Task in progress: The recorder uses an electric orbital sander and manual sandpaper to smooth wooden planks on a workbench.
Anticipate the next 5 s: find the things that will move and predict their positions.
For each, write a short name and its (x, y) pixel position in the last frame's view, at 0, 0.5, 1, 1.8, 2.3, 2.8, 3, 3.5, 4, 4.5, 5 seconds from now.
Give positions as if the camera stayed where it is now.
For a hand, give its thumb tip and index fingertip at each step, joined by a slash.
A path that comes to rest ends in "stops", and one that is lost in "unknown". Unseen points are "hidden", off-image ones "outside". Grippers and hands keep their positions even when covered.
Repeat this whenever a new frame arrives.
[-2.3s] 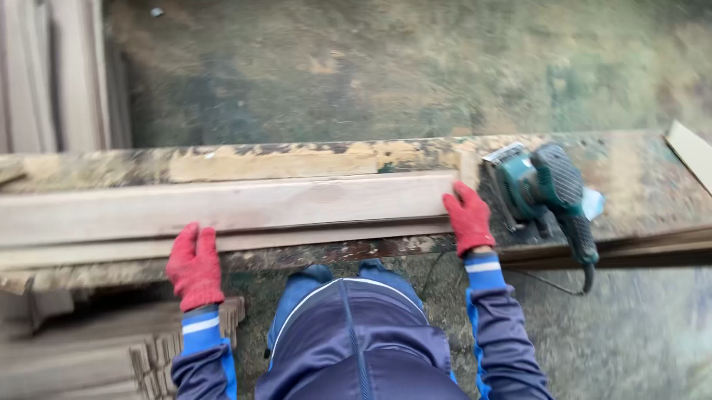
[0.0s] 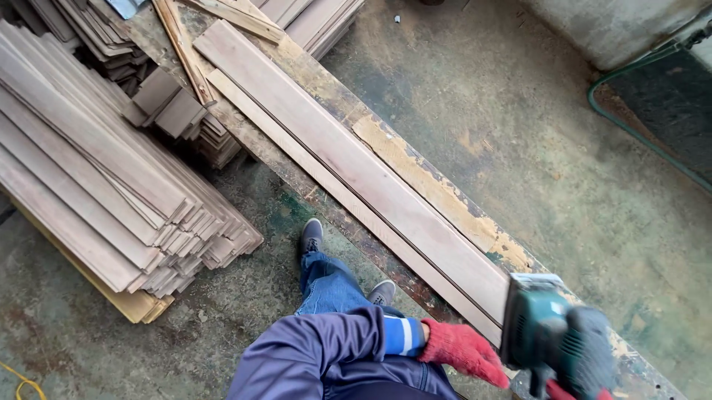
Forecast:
teal electric orbital sander: (556, 339) (372, 171) (342, 143) (271, 84) (233, 54) (231, 58) (243, 66) (316, 125) (383, 162) (333, 134) (267, 85)
left hand: (499, 379)/(492, 380) (404, 186)/(412, 200) (373, 136)/(383, 163) (299, 80)/(313, 102) (252, 43)/(268, 63) (245, 41)/(266, 66) (263, 56)/(281, 78) (330, 113)/(341, 136) (394, 165)/(408, 184) (352, 126)/(360, 154) (282, 74)/(299, 99)
right hand: (539, 380)/(550, 371) (390, 204)/(396, 188) (350, 155)/(358, 154) (259, 67)/(271, 76) (224, 40)/(240, 50) (230, 57)/(245, 59) (237, 58)/(253, 67) (324, 153)/(336, 133) (397, 189)/(403, 184) (342, 156)/(352, 145) (261, 87)/(275, 90)

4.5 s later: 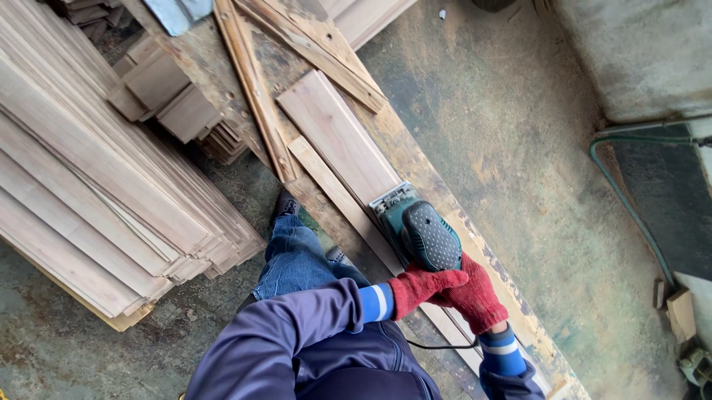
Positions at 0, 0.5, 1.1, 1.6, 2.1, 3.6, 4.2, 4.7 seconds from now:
teal electric orbital sander: (419, 231) (358, 152) (314, 100) (342, 133) (415, 248) (416, 236) (348, 133) (369, 164)
left hand: (467, 267)/(447, 270) (406, 181)/(396, 183) (365, 125)/(364, 137) (388, 168)/(381, 169) (460, 287)/(446, 273) (463, 271)/(448, 263) (395, 161)/(392, 165) (415, 198)/(411, 200)
right hand: (438, 284)/(444, 262) (375, 191)/(384, 186) (333, 134)/(344, 125) (361, 172)/(369, 166) (433, 294)/(441, 281) (442, 271)/(437, 268) (376, 164)/(377, 167) (399, 198)/(399, 199)

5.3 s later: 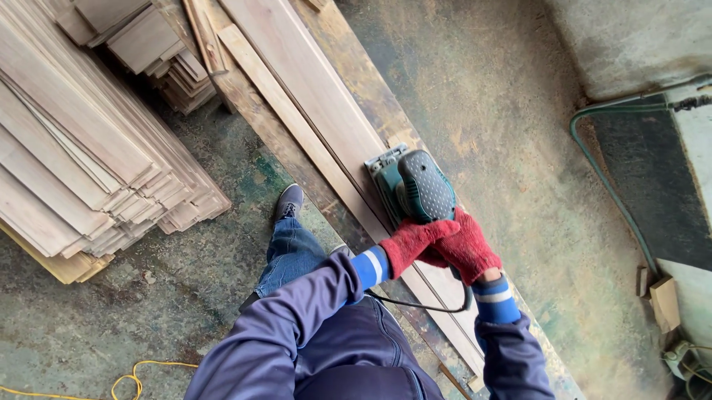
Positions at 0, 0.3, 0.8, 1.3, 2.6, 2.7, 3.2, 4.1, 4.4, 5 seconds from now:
teal electric orbital sander: (414, 189) (453, 259) (480, 309) (454, 270) (287, 2) outside (306, 37) (430, 289) (462, 326) (443, 299)
left hand: (456, 226)/(446, 227) (489, 301)/(474, 302) (515, 364)/(505, 360) (498, 316)/(479, 314) (342, 15)/(340, 49) (332, 3)/(332, 38) (359, 55)/(356, 83) (473, 326)/(457, 329) (499, 370)/(482, 371) (482, 345)/(468, 346)
right hand: (436, 220)/(435, 222) (470, 293)/(467, 299) (485, 355)/(488, 347) (469, 306)/(469, 310) (321, 30)/(323, 45) (315, 19)/(317, 33) (338, 71)/(341, 81) (449, 328)/(445, 320) (478, 364)/(472, 360) (463, 337)/(454, 331)

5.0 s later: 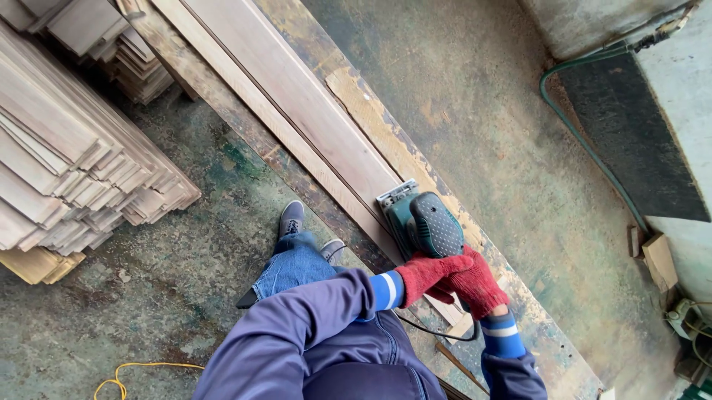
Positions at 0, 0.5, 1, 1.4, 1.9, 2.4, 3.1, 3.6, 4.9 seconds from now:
teal electric orbital sander: (424, 224) (345, 135) (288, 79) (329, 131) (413, 232) (481, 305) (422, 228) (343, 137) (467, 291)
left hand: (470, 260)/(458, 270) (396, 150)/(385, 173) (341, 97)/(337, 118) (380, 150)/(371, 166) (463, 264)/(446, 273) (530, 343)/(512, 345) (469, 255)/(453, 265) (396, 155)/(385, 168) (515, 332)/(494, 334)
right hand: (449, 257)/(442, 258) (373, 158)/(375, 165) (310, 108)/(323, 114) (352, 169)/(365, 163) (434, 268)/(439, 260) (504, 334)/(498, 338) (444, 261)/(444, 258) (376, 158)/(374, 161) (483, 332)/(483, 325)

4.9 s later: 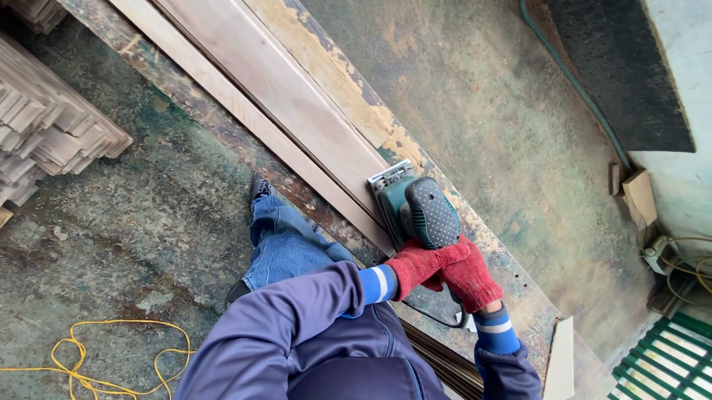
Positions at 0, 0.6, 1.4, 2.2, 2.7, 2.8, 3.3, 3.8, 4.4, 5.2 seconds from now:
teal electric orbital sander: (417, 211) (401, 192) (290, 70) (387, 184) (417, 211) (412, 207) (364, 153) (397, 185) (438, 246) (306, 133)
left hand: (466, 249)/(449, 258) (452, 228)/(434, 239) (352, 113)/(344, 124) (433, 223)/(417, 223) (461, 251)/(445, 254) (454, 245)/(438, 250) (404, 191)/(402, 193) (438, 221)/(426, 223) (481, 285)/(465, 287) (366, 160)/(354, 165)
right hand: (432, 253)/(436, 247) (423, 231)/(425, 233) (321, 119)/(327, 114) (410, 226)/(411, 212) (441, 244)/(437, 245) (438, 237)/(429, 242) (391, 186)/(386, 189) (420, 217)/(409, 212) (460, 281)/(449, 274) (342, 163)/(339, 156)

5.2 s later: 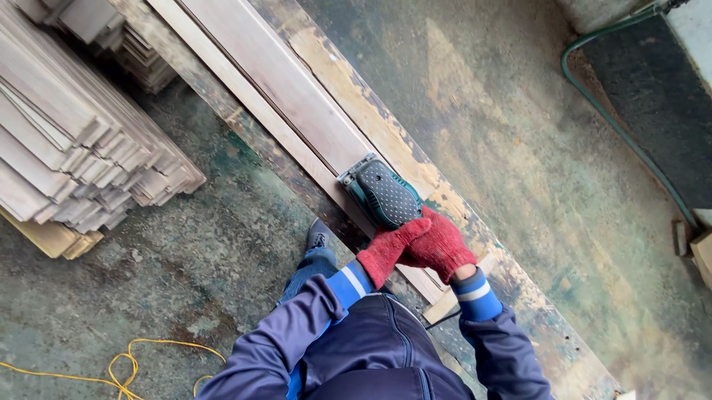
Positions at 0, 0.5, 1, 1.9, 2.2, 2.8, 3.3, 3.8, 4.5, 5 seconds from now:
teal electric orbital sander: (382, 193) (313, 118) (353, 161) (515, 329) (527, 359) (546, 362) (537, 361) (524, 359) stops
small pale blue sandpaper piece: (514, 372) (514, 372) (514, 372) (514, 372) (514, 372) (514, 372) (489, 373) outside (313, 207) (423, 202)
left hand: (429, 214)/(413, 214) (368, 133)/(364, 146) (406, 185)/(398, 192) (554, 398)/(521, 373) outside/(512, 396) outside/(531, 398) outside/(514, 390) (429, 341)/(434, 328) (298, 236)/(311, 192) (295, 92)/(288, 53)
right hand: (413, 221)/(406, 211) (335, 150)/(341, 149) (374, 194)/(378, 188) (516, 379)/(518, 360) (532, 399)/(520, 384) (511, 388)/(532, 384) (489, 377)/(508, 379) outside (243, 227)/(301, 205) (404, 205)/(427, 198)

